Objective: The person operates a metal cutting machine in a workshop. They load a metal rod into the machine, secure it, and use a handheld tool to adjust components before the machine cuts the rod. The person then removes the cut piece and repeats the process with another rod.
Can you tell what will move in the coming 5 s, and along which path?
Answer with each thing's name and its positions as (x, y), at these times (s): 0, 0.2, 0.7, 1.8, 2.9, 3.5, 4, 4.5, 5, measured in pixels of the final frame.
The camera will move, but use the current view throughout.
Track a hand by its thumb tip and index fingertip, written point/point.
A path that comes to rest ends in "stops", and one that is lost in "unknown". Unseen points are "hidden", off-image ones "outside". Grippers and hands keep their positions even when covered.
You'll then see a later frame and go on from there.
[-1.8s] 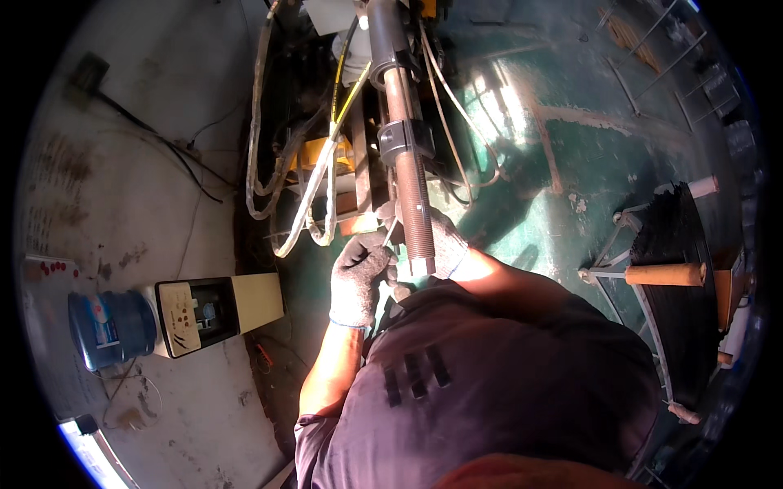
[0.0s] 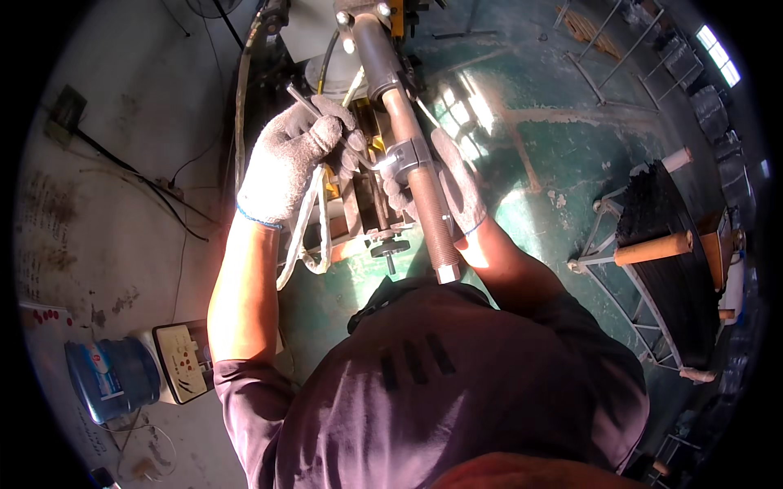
L-shaped metal hex key: (333, 128) (339, 130) (347, 118) (343, 126) (388, 174) (366, 200) (309, 115) (338, 120) (340, 113)
left hand: (341, 114)/(348, 125) (343, 113)/(350, 124) (356, 98)/(356, 113) (365, 131)/(369, 115) (382, 198)/(385, 188) (393, 179)/(385, 158) (321, 66)/(344, 75) (344, 81)/(358, 94) (356, 79)/(360, 97)
right hand: (435, 130)/(392, 158) (436, 131)/(394, 154) (439, 133)/(387, 156) (427, 127)/(386, 148) (418, 128)/(382, 146) (422, 127)/(387, 145) (434, 128)/(389, 153) (441, 128)/(391, 151) (434, 129)/(388, 154)

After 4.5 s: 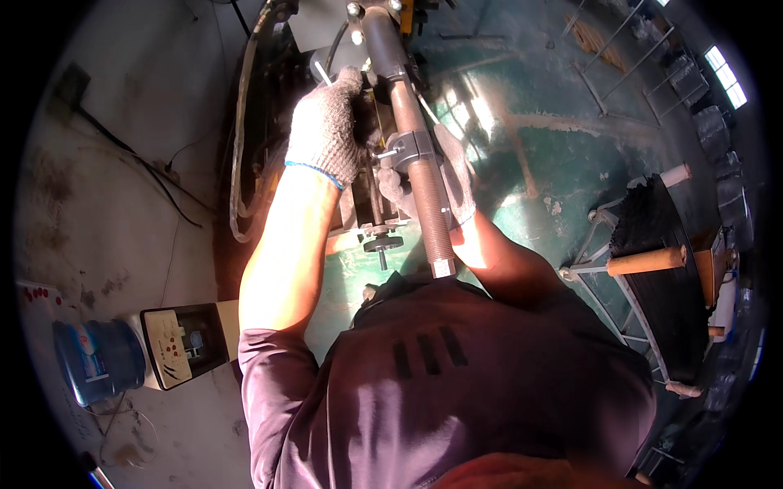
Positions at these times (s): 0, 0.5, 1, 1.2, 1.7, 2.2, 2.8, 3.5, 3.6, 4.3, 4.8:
L-shaped metal hex key: (343, 108) (345, 101) (342, 100) (353, 95) (355, 95) (358, 105) (354, 135) (315, 70) (356, 104) (479, 228) (554, 105)
left hand: (353, 69)/(365, 83) (365, 68)/(367, 87) (358, 62)/(365, 74) (376, 56)/(379, 69) (376, 56)/(385, 69) (358, 41)/(367, 60) (350, 95)/(347, 102) (355, 45)/(355, 62) (367, 66)/(358, 88) (463, 205)/(469, 206) (546, 97)/(544, 102)
right hand: (446, 124)/(394, 143) (438, 124)/(391, 146) (439, 122)/(388, 145) (438, 127)/(394, 136) (434, 122)/(387, 137) (422, 116)/(391, 119) (404, 126)/(379, 137) (413, 132)/(384, 153) (411, 128)/(383, 141) (487, 234)/(481, 233) (567, 106)/(564, 106)

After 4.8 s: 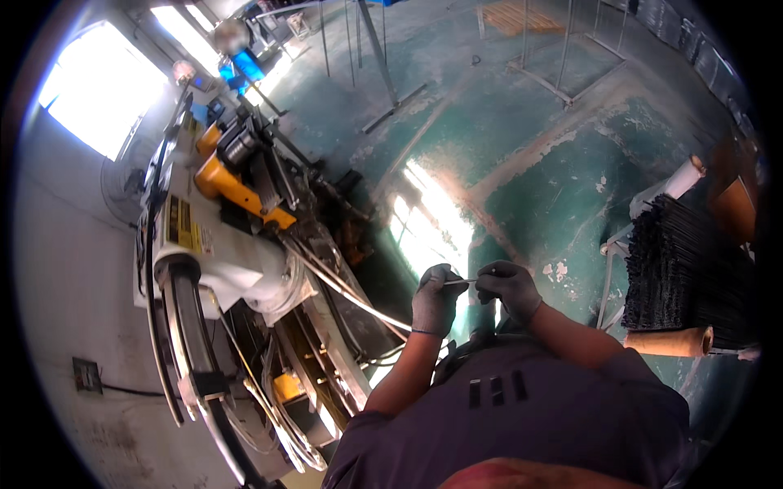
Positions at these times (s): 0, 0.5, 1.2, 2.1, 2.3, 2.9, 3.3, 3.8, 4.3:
L-shaped metal hex key: (465, 281) (470, 143) (373, 82) (298, 56) (294, 51) (277, 47) (275, 48) (256, 61) (241, 73)
left hand: (451, 272)/(454, 274) (411, 187)/(416, 190) (329, 92)/(332, 94) (292, 69)/(294, 71) (281, 65)/(283, 67) (267, 60)/(269, 61) (261, 59)/(263, 60) (245, 70)/(247, 71) (227, 82)/(229, 83)
right hand: (482, 279)/(480, 276) (476, 127)/(478, 134) (373, 67)/(373, 74) (297, 50)/(298, 53) (295, 45)/(295, 49) (275, 43)/(276, 46) (271, 44)/(273, 46) (300, 55)/(306, 54) (236, 74)/(237, 76)

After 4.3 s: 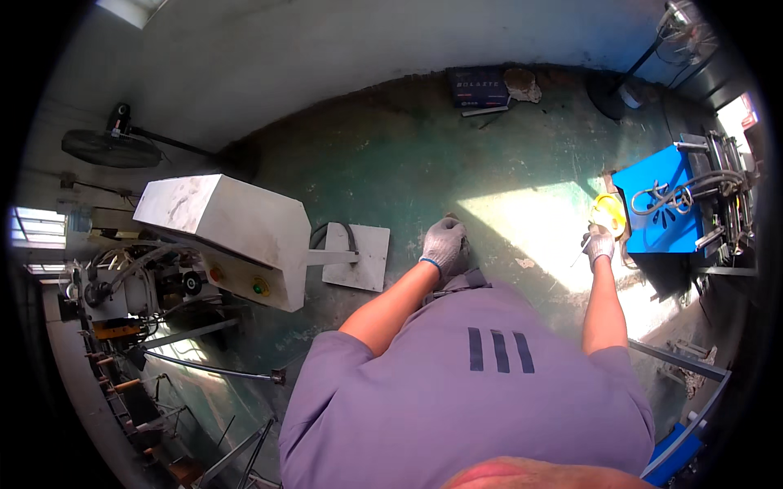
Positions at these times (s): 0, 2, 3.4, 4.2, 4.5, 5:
L-shaped metal hex key: (584, 248) hidden (147, 315) (124, 312) stops
left hand: (463, 225)/(465, 230) (188, 203)/(192, 202) (141, 313)/(145, 311) (122, 305)/(121, 307) stops
right hand: (589, 226)/(587, 225) (205, 155)/(208, 156) (143, 299)/(149, 300) (120, 295)/(124, 298) stops

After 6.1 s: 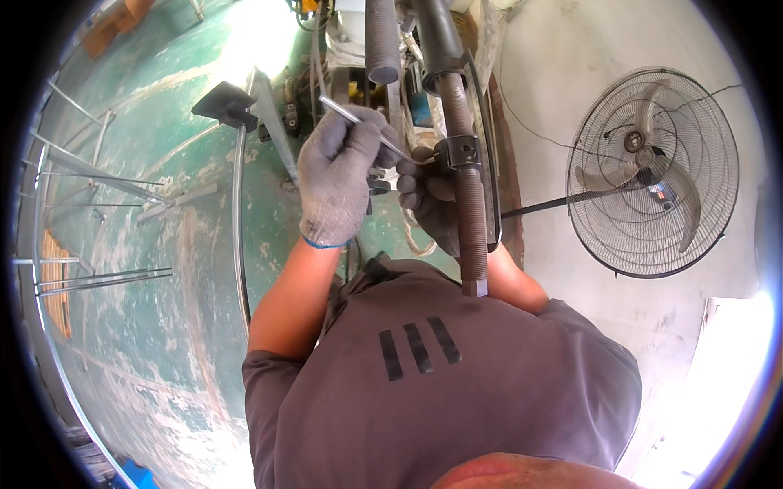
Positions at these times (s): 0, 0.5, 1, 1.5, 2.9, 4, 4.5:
L-shaped metal hex key: (371, 132) (378, 133) (389, 145) (394, 153) (393, 121) (401, 132) (400, 130)
left hand: (369, 123)/(379, 121) (335, 87)/(354, 82) (341, 62)/(339, 68) (335, 60)/(346, 69) (374, 67)/(386, 76) (411, 64)/(425, 74) (407, 76)/(418, 87)
right hand: (440, 175)/(418, 153) (494, 104)/(443, 109) (467, 98)/(434, 106) (467, 102)/(442, 115) (462, 106)/(432, 112) (460, 106)/(436, 114) (460, 100)/(438, 110)

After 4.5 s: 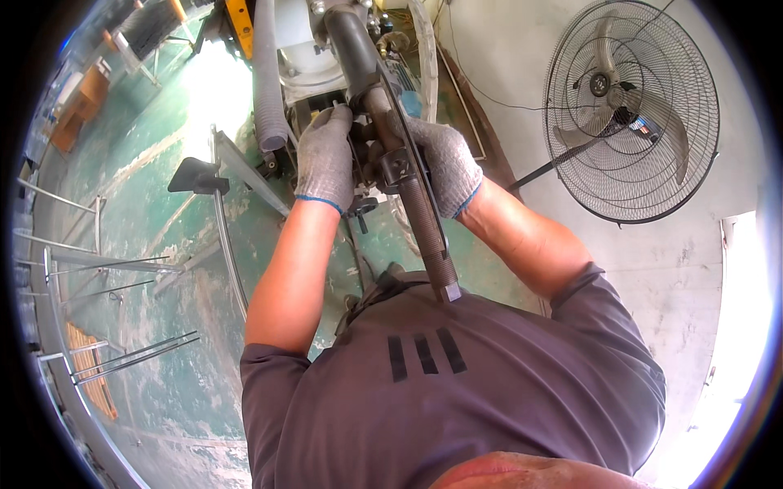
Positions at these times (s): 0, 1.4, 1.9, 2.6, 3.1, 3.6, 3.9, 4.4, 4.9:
L-shaped metal hex key: (352, 156) (340, 253) (304, 244) (300, 228) (306, 228) (320, 235) (341, 248) (410, 268) (423, 197)
left hand: (342, 104)/(357, 110) (330, 216)/(336, 229) (303, 203)/(304, 214) (306, 194)/(311, 202) (312, 198)/(312, 207) (328, 205)/(328, 211) (343, 212)/(348, 222) (411, 239)/(415, 236) (297, 220)/(321, 218)
right hand: (393, 112)/(376, 129) (428, 133)/(379, 144) (430, 139)/(381, 157) (451, 156)/(406, 169) (432, 171)/(417, 171) (448, 151)/(449, 156) (454, 196)/(458, 182) (419, 264)/(412, 254) (430, 207)/(421, 188)

